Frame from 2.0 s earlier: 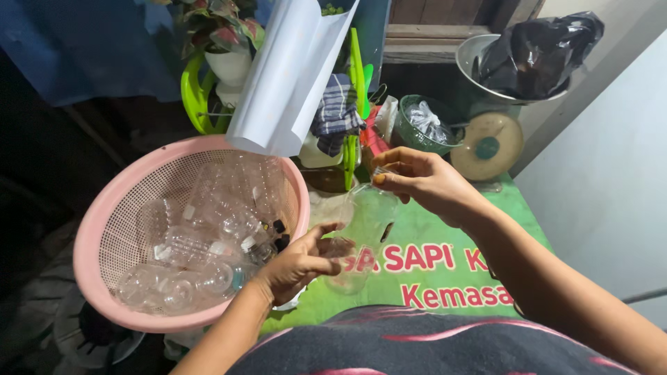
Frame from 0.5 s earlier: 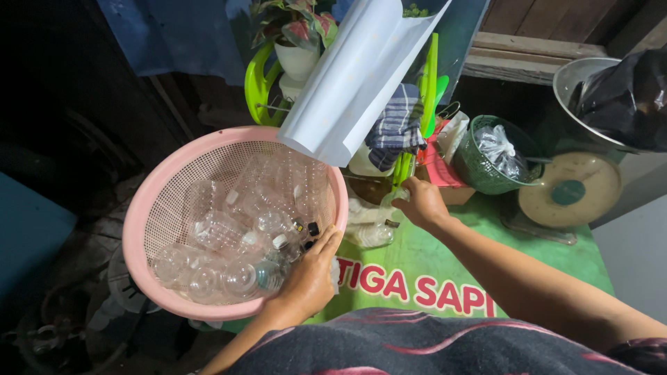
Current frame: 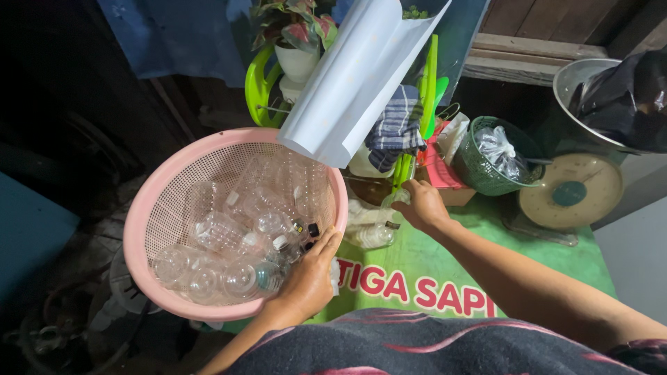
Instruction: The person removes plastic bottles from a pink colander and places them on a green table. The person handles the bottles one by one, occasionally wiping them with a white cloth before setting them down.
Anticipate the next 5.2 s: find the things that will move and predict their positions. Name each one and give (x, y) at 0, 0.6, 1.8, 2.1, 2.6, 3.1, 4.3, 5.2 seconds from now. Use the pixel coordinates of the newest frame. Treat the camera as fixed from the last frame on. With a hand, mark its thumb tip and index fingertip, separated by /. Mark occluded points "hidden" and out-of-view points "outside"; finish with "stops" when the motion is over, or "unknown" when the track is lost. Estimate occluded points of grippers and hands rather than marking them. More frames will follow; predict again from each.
clear plastic bottle: (273, 225) (273, 225) (285, 218) (290, 196) (358, 210) (411, 217) (385, 243) (387, 235)
left hand: (325, 269)/(335, 232) (333, 258)/(335, 231) (296, 229)/(282, 187) (287, 198)/(271, 156) (310, 217)/(307, 191) (342, 264)/(347, 234) (330, 268)/(342, 243) (303, 257)/(301, 232)
right hand: (395, 207)/(405, 185) (392, 203)/(398, 187) (359, 245)/(362, 235) (370, 221)/(378, 206) (431, 195)/(423, 187) (430, 203)/(441, 186) (394, 240)/(394, 219) (384, 230)/(390, 214)

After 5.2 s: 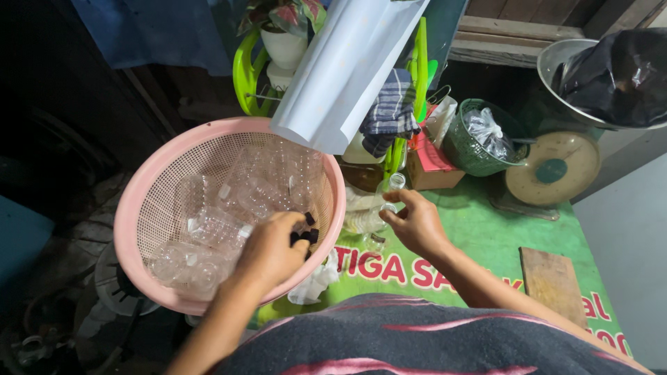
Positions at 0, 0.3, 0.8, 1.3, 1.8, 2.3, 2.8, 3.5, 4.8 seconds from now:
clear plastic bottle: (255, 272) (258, 272) (261, 260) (249, 211) (277, 195) (381, 221) (392, 254) (391, 267) (364, 253)
left hand: (304, 244)/(301, 219) (273, 264)/(258, 229) (263, 283)/(257, 247) (230, 216)/(222, 186) (231, 230)/(241, 185) (315, 255)/(326, 227) (319, 257)/(331, 233) (324, 260)/(334, 235) (343, 234)/(333, 187)
right hand: (382, 213)/(386, 197) (357, 217)/(358, 209) (339, 227)/(337, 221) (325, 213)/(328, 201) (364, 165)/(360, 173) (424, 172)/(432, 155) (405, 245)/(405, 218) (399, 258)/(399, 234) (353, 259)/(383, 189)

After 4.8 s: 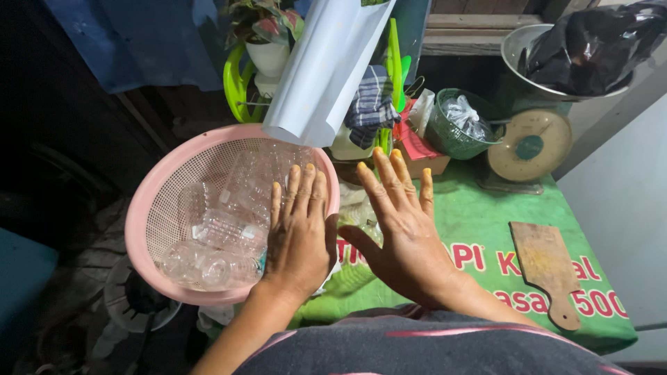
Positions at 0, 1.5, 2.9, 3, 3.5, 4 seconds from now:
clear plastic bottle: hidden (301, 177) (293, 188) stops
curled white paper sheet: (323, 67) (323, 67) (320, 79) (322, 76) (343, 42) (336, 20)
left hand: (335, 214)/(320, 171) (311, 193)/(298, 175) (316, 164)/(309, 160) (315, 157)/(309, 160) (321, 115)/(297, 93) (322, 103)/(307, 82)
right hand: (345, 232)/(365, 165) (336, 214)/(345, 166) (351, 135)/(348, 126) (356, 130)/(356, 119) (382, 82)/(380, 66) (380, 43)/(380, 30)

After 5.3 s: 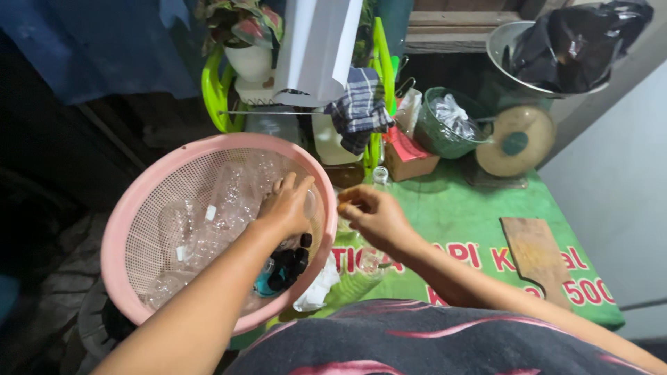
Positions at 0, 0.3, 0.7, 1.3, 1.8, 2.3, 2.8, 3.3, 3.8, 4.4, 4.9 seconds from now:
clear plastic bottle: (303, 206) (305, 204) (279, 182) (328, 202) (401, 200) (444, 182) (423, 187) (412, 194) (404, 202) (422, 207) (422, 207)
left hand: (303, 226)/(310, 181) (301, 218)/(316, 187) (274, 184)/(261, 154) (264, 203)/(279, 197) (335, 209)/(338, 198) (325, 255)/(322, 220) (329, 252)/(323, 221) (331, 251)/(326, 219) (330, 251)/(325, 221) (279, 269)/(272, 248) (228, 311)/(228, 286)
right hand: (341, 207)/(339, 200) (341, 238)/(337, 233) (355, 226)/(350, 224) (421, 160)/(407, 151) (456, 146)/(451, 132) (477, 141)/(481, 130) (426, 167)/(436, 151) (413, 180)/(418, 163) (407, 188)/(411, 167) (384, 188)/(389, 177) (344, 238)/(344, 227)

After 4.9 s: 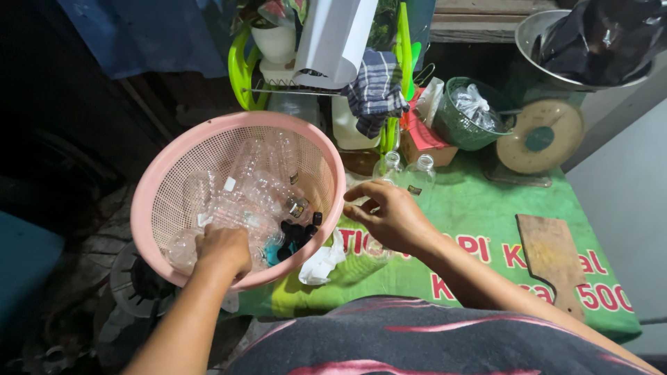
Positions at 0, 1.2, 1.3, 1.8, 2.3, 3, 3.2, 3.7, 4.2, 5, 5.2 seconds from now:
clear plastic bottle: (381, 246) (381, 246) (381, 246) (381, 246) (381, 246) (381, 246) (381, 246) (381, 246) (380, 234) (373, 234) (364, 238)
clear plastic bottle: (214, 258) (382, 176) (392, 176) (415, 187) (448, 194) (415, 210) stops
left hand: (235, 272)/(237, 251) (324, 197)/(356, 195) (336, 206)/(359, 193) (388, 246)/(376, 196) (342, 245)/(349, 212) (344, 242)/(348, 214) (344, 242)/(348, 215) (344, 243)/(349, 216) (342, 244)/(348, 218) (341, 245)/(347, 220) (339, 230)/(338, 209)
right hand: (345, 210)/(347, 201) (450, 118)/(440, 109) (456, 113)/(444, 109) (454, 143)/(457, 125) (466, 180)/(461, 156) (431, 200)/(420, 186) (428, 200)/(418, 186) (423, 201)/(413, 185) (392, 227)/(385, 210) (376, 219)/(387, 207) (359, 205)/(363, 195)

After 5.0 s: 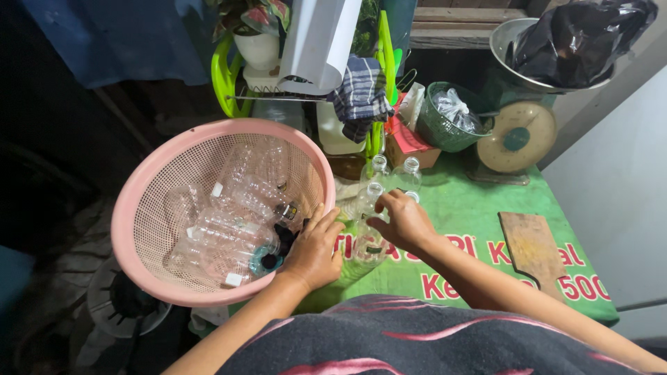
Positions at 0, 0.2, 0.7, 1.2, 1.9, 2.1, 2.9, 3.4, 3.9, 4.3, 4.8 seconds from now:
clear plastic bottle: (231, 229) (231, 229) (236, 239) (234, 230) (244, 230) (261, 223) (242, 225) (277, 210) (395, 180) (432, 196) (442, 213)
black bottle cap: hidden hidden hidden hidden (296, 225) (313, 198) (304, 227) hidden hidden hidden hidden
left hand: (337, 252)/(343, 226) (335, 236)/(334, 216) (248, 253)/(242, 217) (220, 245)/(237, 215) (217, 263)/(228, 220) (239, 266)/(247, 215) (224, 263)/(225, 226) (269, 247)/(277, 197) (335, 251)/(333, 205) (332, 253)/(334, 204) (334, 249)/(338, 202)
right hand: (371, 223)/(381, 211) (354, 210)/(358, 201) (288, 270)/(291, 252) (286, 262)/(287, 257) (292, 237)/(293, 215) (315, 188)/(318, 183) (311, 207)/(305, 189) (320, 167)/(321, 159) (411, 128)/(425, 116) (443, 152)/(454, 142) (439, 186)/(455, 169)

